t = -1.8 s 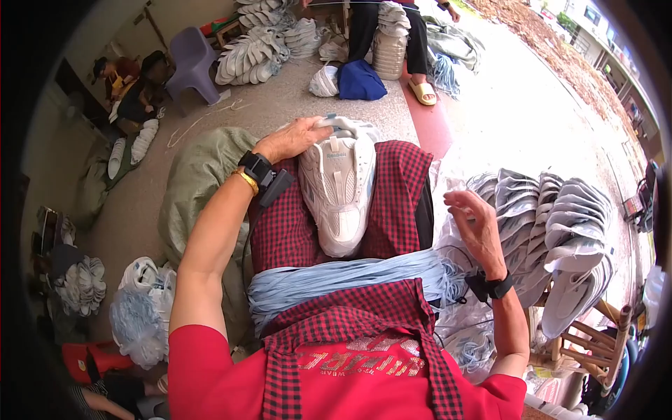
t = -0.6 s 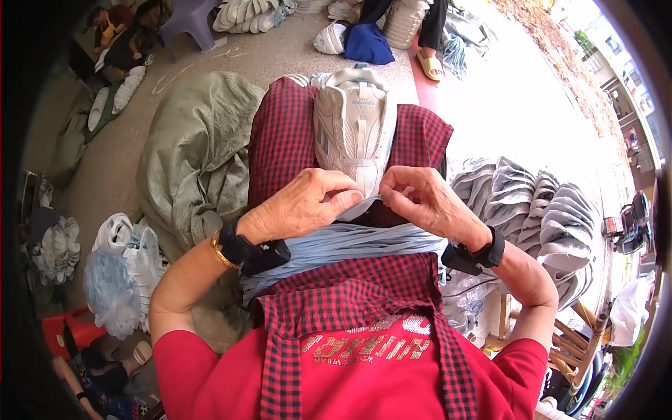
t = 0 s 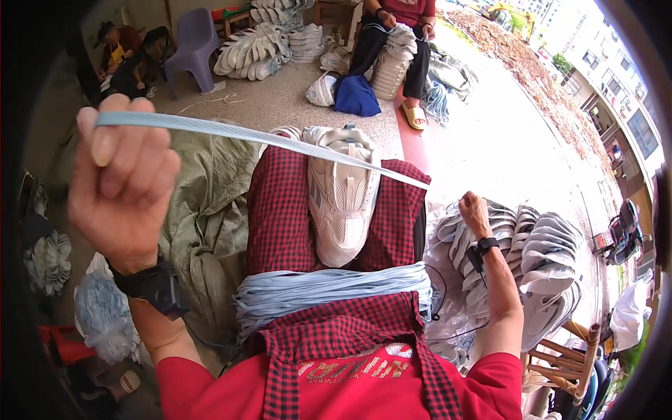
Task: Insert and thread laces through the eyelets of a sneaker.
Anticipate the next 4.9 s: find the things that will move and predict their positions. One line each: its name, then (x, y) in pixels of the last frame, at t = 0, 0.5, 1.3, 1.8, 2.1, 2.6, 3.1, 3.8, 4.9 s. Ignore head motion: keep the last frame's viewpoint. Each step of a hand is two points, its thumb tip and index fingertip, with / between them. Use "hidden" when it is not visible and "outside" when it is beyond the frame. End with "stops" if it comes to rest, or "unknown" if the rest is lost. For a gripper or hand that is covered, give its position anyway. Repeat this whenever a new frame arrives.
light blue shoelace: (284, 143) (359, 219) (374, 203) (376, 204) (374, 201) (359, 205) (343, 205) (245, 208) (348, 209)
left hand: (89, 107)/(97, 159) (359, 226)/(353, 225) (336, 210)/(330, 208) (337, 208)/(332, 207) (336, 208)/(332, 207) (336, 209)/(332, 206) (337, 208)/(334, 202) (40, 241)/(39, 235) (134, 207)/(138, 199)
right hand: (462, 198)/(464, 201) (369, 221)/(352, 224) (360, 207)/(366, 202) (363, 207)/(370, 204) (358, 205)/(364, 203) (354, 208)/(364, 204) (353, 205)/(355, 205) (375, 217)/(378, 206) (510, 213)/(509, 212)

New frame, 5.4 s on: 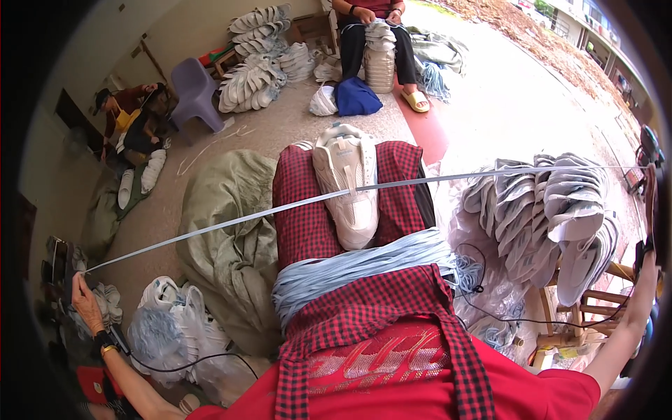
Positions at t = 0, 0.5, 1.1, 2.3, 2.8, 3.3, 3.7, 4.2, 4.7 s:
left hand: (79, 276)/(77, 270) (63, 283)/(61, 276) (334, 187)/(334, 184) (337, 203)/(336, 201) (340, 199)/(340, 189) (332, 203)/(338, 188) (332, 195)/(335, 185) (331, 186)/(330, 174) (320, 193)/(333, 185)

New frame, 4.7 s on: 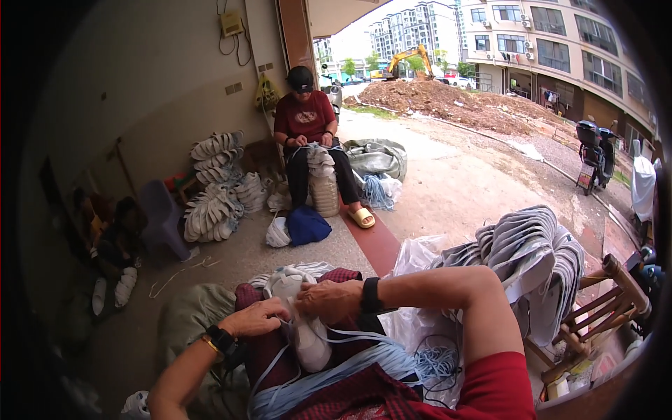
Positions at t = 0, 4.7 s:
light blue shoelace: (311, 325) (309, 309)
left hand: (278, 327)/(288, 319) (237, 279)/(228, 276)
right hand: (315, 315)/(305, 308) (284, 259)/(289, 266)

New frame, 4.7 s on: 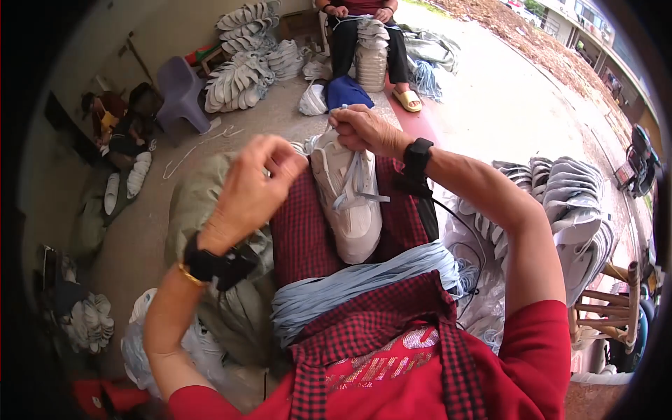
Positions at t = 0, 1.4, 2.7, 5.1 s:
light blue shoelace: (354, 189) (347, 185) (336, 213) (350, 231)
white sneaker upper: (349, 196) (346, 194) (348, 225) (345, 197)
left hand: (275, 141)/(261, 138) (340, 208)/(337, 203) (352, 196)/(349, 186) (44, 285)/(41, 273)
right hand: (332, 123)/(337, 132) (293, 98)/(299, 100) (237, 145)/(261, 200) (582, 119)/(579, 108)

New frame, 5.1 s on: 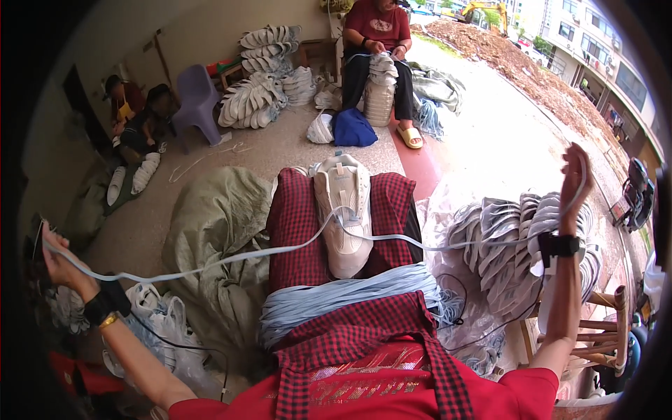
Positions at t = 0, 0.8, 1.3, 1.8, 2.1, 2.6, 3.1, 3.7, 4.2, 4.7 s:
light blue shoelace: (342, 215) (348, 218) (348, 221) (349, 221) (351, 218) (350, 230) (347, 225) (352, 228) (355, 224) (348, 222)
left hand: (50, 232)/(49, 221) (325, 214)/(326, 212) (329, 217)/(326, 216) (329, 216)/(325, 217) (331, 216)/(332, 200) (321, 222)/(330, 207) (320, 221)/(324, 204) (328, 212)/(324, 207) (339, 177)/(344, 182) (327, 170)/(335, 178)
right hand: (572, 154)/(570, 144) (374, 207)/(376, 204) (368, 210)/(367, 208) (366, 210)/(369, 208) (368, 210)/(368, 194) (367, 217)/(355, 209) (363, 215)/(364, 206) (348, 197)/(355, 196) (355, 168)/(350, 182) (351, 181)/(344, 178)

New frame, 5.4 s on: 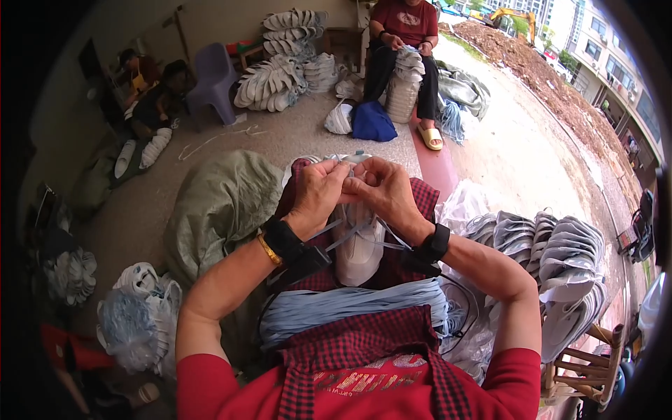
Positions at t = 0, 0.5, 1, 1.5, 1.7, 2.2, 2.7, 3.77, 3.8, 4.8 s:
light blue shoelace: (359, 229) (364, 218) (360, 223) (361, 223) (360, 217) (362, 219) (363, 218) (366, 218) (367, 218) (358, 220)
left hand: (347, 163)/(357, 172) (227, 180)/(234, 183) (279, 196)/(274, 188) (347, 223)/(339, 226) (344, 218)/(336, 227) (341, 223)/(340, 211) (327, 211)/(329, 205) (329, 205)/(319, 209) (322, 203)/(313, 207) (336, 212)/(329, 213)
right hand: (348, 183)/(355, 183) (463, 149)/(464, 156) (431, 176)/(435, 171) (379, 210)/(394, 215) (420, 184)/(435, 191) (468, 194)/(477, 184) (407, 289)/(399, 274) (411, 212)/(414, 224) (409, 214)/(412, 223) (387, 212)/(390, 205)

